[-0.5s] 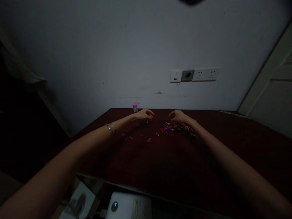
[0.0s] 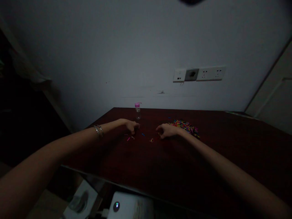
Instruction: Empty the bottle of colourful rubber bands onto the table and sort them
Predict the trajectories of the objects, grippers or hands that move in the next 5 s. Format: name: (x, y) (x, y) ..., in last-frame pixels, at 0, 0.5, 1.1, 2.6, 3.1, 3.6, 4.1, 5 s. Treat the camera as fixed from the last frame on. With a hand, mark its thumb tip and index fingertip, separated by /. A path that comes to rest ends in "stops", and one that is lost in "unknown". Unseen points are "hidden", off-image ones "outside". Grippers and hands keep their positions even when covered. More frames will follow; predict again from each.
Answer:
pink rubber band: (129, 139) (129, 139) (129, 139) (129, 139) (129, 139) (129, 139) (136, 138) (148, 137)
peach rubber band: (133, 137) (133, 137) (135, 138) (135, 138) (135, 138) (135, 138) (137, 138) (149, 137)
left hand: (132, 135)/(139, 130) (129, 138)/(133, 136) (139, 128)/(140, 129) (135, 131)/(135, 131) (142, 128)/(144, 128) (123, 139)/(128, 137) (134, 138)/(136, 139) (147, 140)/(147, 139)
right hand: (162, 138)/(156, 132) (153, 142)/(150, 141) (165, 127)/(161, 128) (152, 130)/(147, 131) (175, 119)/(173, 120) (183, 123)/(176, 121) (184, 124)/(179, 123) (157, 141)/(152, 136)

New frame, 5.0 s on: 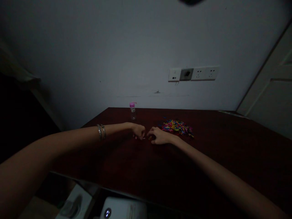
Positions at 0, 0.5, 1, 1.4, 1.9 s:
left hand: (141, 141)/(141, 140) (154, 136)/(153, 135) (170, 132)/(170, 122) (171, 124)/(173, 123) (167, 120)/(165, 122)
right hand: (152, 142)/(147, 136) (167, 130)/(165, 133) (178, 131)/(174, 122) (181, 126)/(176, 124) (179, 119)/(175, 116)

